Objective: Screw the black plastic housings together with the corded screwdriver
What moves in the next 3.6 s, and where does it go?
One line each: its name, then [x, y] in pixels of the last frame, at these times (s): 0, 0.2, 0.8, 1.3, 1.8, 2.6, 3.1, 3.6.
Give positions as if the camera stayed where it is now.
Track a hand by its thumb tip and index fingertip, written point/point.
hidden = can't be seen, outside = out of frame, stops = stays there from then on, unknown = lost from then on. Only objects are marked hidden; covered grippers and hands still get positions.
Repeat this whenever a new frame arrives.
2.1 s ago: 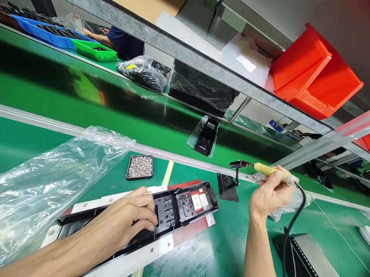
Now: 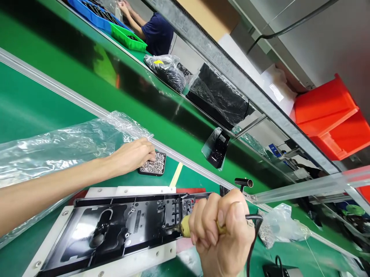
yellow-handled corded tool: [202, 226] [199, 222] [192, 219] stops
left hand: [156, 159]/[151, 156] [158, 156]/[152, 156] [165, 175]/[160, 175] [161, 187]/[162, 193] [163, 195]/[160, 197] [156, 206]/[159, 214] unknown
right hand: [238, 195]/[224, 226] [232, 194]/[219, 224] [221, 189]/[211, 219] [216, 195]/[204, 223] [216, 194]/[205, 222] [215, 195]/[205, 221] [215, 195]/[205, 221] [214, 192]/[206, 221]

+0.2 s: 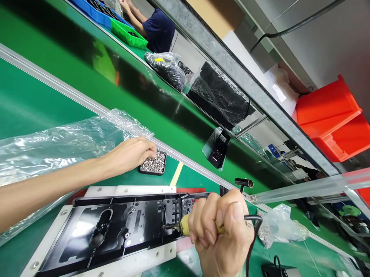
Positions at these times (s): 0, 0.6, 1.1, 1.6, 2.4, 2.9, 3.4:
yellow-handled corded tool: [202, 225] [195, 222] stops
left hand: [158, 155]/[152, 154] [165, 174]/[160, 175] [162, 187]/[163, 192] [164, 195]/[161, 196] [156, 205]/[159, 213] unknown
right hand: [237, 196]/[222, 226] [225, 191]/[214, 221] [219, 196]/[207, 224] [220, 196]/[207, 224] [218, 197]/[208, 223] [218, 197]/[208, 223] [218, 193]/[209, 223]

